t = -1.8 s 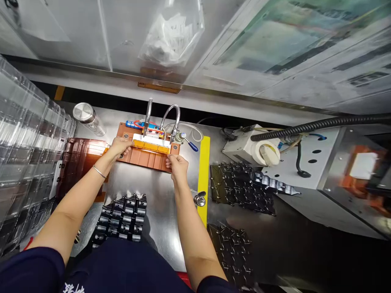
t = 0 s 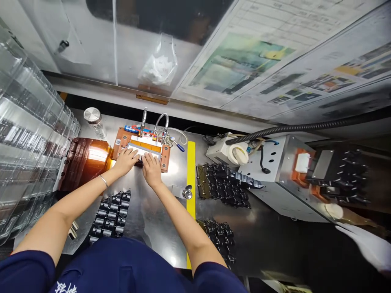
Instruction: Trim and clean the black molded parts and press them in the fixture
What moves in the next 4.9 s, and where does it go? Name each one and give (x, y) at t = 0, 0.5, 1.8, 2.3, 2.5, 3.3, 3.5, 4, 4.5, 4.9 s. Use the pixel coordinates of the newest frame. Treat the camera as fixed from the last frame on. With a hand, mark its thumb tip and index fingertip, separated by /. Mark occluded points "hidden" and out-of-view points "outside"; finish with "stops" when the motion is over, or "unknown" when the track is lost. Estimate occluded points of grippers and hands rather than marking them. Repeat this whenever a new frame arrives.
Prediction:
black molded part: (141, 158) (147, 150) outside outside stops
amber film strip: hidden hidden hidden hidden (61, 210) (59, 203) (59, 203) (63, 201) (65, 205) (139, 188)
left hand: (137, 159)/(141, 156) (139, 153)/(144, 151) outside outside (46, 212)/(46, 219) (66, 197)/(69, 193) (66, 197)/(68, 194) (69, 188)/(68, 190) (73, 194)/(70, 193) (59, 189)/(60, 185)
right hand: (143, 164)/(140, 156) (182, 148)/(181, 146) (109, 221)/(107, 209) (80, 194)/(80, 184) (82, 194)/(82, 186) (62, 194)/(64, 196) (61, 195)/(66, 197) (70, 188)/(74, 189) (74, 196)/(76, 198) (150, 189)/(154, 189)

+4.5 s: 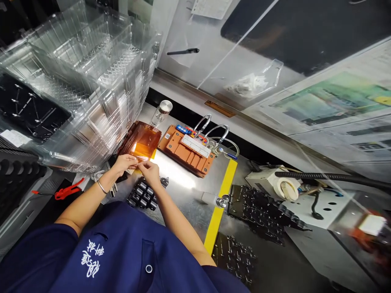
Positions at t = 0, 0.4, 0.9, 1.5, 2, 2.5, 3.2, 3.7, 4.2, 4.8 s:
black molded part: (154, 203) (154, 203) (154, 203) (154, 203) (154, 203) (154, 203) (154, 203) (154, 203) (159, 192) (187, 156)
blue-handled valve lever: (232, 156) (232, 156) (232, 156) (240, 164) (234, 161) stops
amber film strip: (137, 166) (204, 175) (215, 197) (228, 188) (208, 147) (204, 146) (205, 146) (204, 146) stops
left hand: (138, 161)/(135, 160) (123, 154)/(124, 152) (197, 158)/(198, 159) (239, 167)/(243, 170) (195, 143)/(190, 144) (189, 141)/(186, 141) (190, 141)/(187, 141) (191, 143)/(187, 143) (185, 145)/(182, 145) (190, 154)/(192, 154)
right hand: (141, 163)/(140, 166) (212, 181)/(212, 183) (216, 204)/(210, 202) (231, 188)/(225, 188) (216, 159)/(215, 162) (212, 157)/(213, 160) (213, 157)/(215, 159) (212, 158)/(214, 160) (158, 197)/(160, 194) (197, 164)/(196, 157)

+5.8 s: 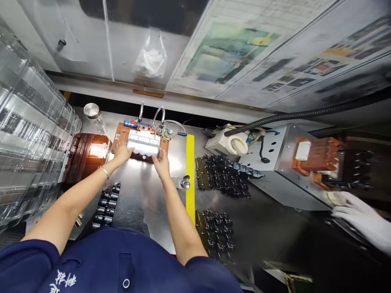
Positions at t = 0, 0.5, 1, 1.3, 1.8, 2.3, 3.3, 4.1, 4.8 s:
black molded part: (144, 147) (128, 192) outside outside outside outside hidden hidden hidden
amber film strip: hidden hidden hidden hidden (80, 182) (74, 185) (145, 177) (160, 175) (145, 143)
left hand: (132, 149)/(126, 143) (103, 211)/(112, 209) outside outside (69, 178)/(70, 182) (74, 186)/(80, 187) (68, 170)/(72, 165) (183, 143)/(184, 145) (135, 140)/(129, 142)
right hand: (152, 156)/(158, 147) (104, 225)/(104, 215) (84, 189)/(86, 178) (83, 185)/(82, 179) (87, 189)/(85, 186) (72, 184)/(69, 187) (150, 181)/(151, 181) (175, 178)/(168, 176) (160, 148)/(161, 150)

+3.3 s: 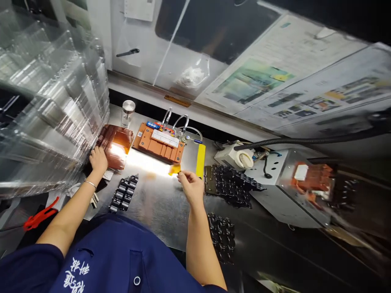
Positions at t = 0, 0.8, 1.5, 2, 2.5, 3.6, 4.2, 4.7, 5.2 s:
black molded part: (129, 193) (129, 193) (129, 193) (129, 193) (129, 193) (134, 188) (162, 151) (164, 146) (164, 146)
amber film strip: (173, 170) (187, 171) (169, 143) (169, 141) (169, 140) (167, 140) (167, 140) hidden hidden
left hand: (101, 154)/(102, 151) (202, 149)/(202, 151) (161, 139)/(155, 140) (158, 137)/(154, 136) (159, 137)/(155, 135) (142, 148)/(141, 150) (160, 149)/(164, 149) (161, 146)/(164, 145) (160, 146)/(164, 144)
right hand: (180, 173)/(178, 174) (200, 175)/(193, 173) (182, 150)/(182, 152) (181, 148)/(181, 150) (181, 149)/(181, 149) (133, 191)/(135, 188) (167, 156)/(166, 150) (199, 145)/(199, 145) (198, 140)/(201, 141)

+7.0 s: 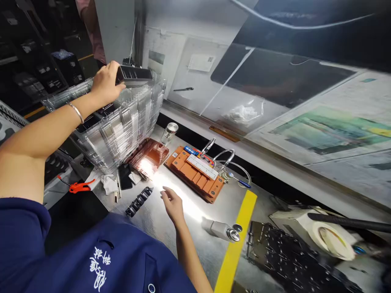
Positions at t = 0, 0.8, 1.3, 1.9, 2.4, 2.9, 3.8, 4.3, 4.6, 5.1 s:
black molded part: (133, 75) (141, 95) (141, 95) (141, 95) hidden hidden hidden hidden hidden hidden
blue-handled valve lever: (244, 184) (244, 184) (244, 184) (244, 184) (244, 184) (253, 188) (245, 188) stops
amber film strip: hidden (140, 166) (146, 158) (200, 182) (224, 205) (253, 216) (220, 167) (216, 164) stops
left hand: (127, 82)/(116, 72) (143, 161)/(142, 162) (147, 169)/(152, 170) (139, 151)/(140, 151) (156, 154)/(159, 151) (257, 187)/(254, 191) (197, 159)/(197, 162) (197, 161)/(193, 159) stops
right hand: (163, 192)/(161, 188) (141, 180)/(140, 175) (148, 166)/(146, 167) (216, 194)/(216, 197) (219, 218)/(215, 218) (223, 220)/(216, 218) (225, 184)/(223, 187) (219, 180)/(219, 184) stops

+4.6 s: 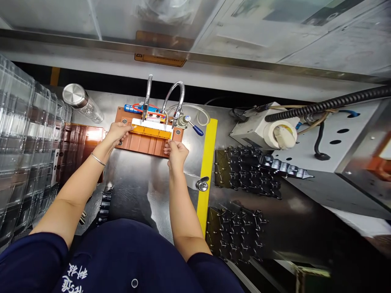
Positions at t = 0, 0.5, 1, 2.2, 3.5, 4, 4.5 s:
black molded part: (105, 205) (105, 205) (105, 205) (135, 175) (150, 135) (145, 169) (129, 198)
blue-handled valve lever: (198, 130) (198, 130) (198, 130) (198, 130) (200, 121) (203, 123) (203, 123)
amber film strip: (151, 132) (152, 131) (152, 132) (142, 139) hidden hidden hidden
left hand: (134, 128)/(127, 129) (133, 128)/(127, 129) (134, 129)/(130, 129) (101, 165)/(104, 161) (143, 141)/(146, 135) (126, 180)/(124, 166) (119, 226)/(112, 210)
right hand: (168, 140)/(168, 143) (169, 139)/(169, 143) (169, 139)/(170, 143) (135, 191)/(137, 180) (197, 122)/(195, 119) (165, 182)/(164, 168) unknown

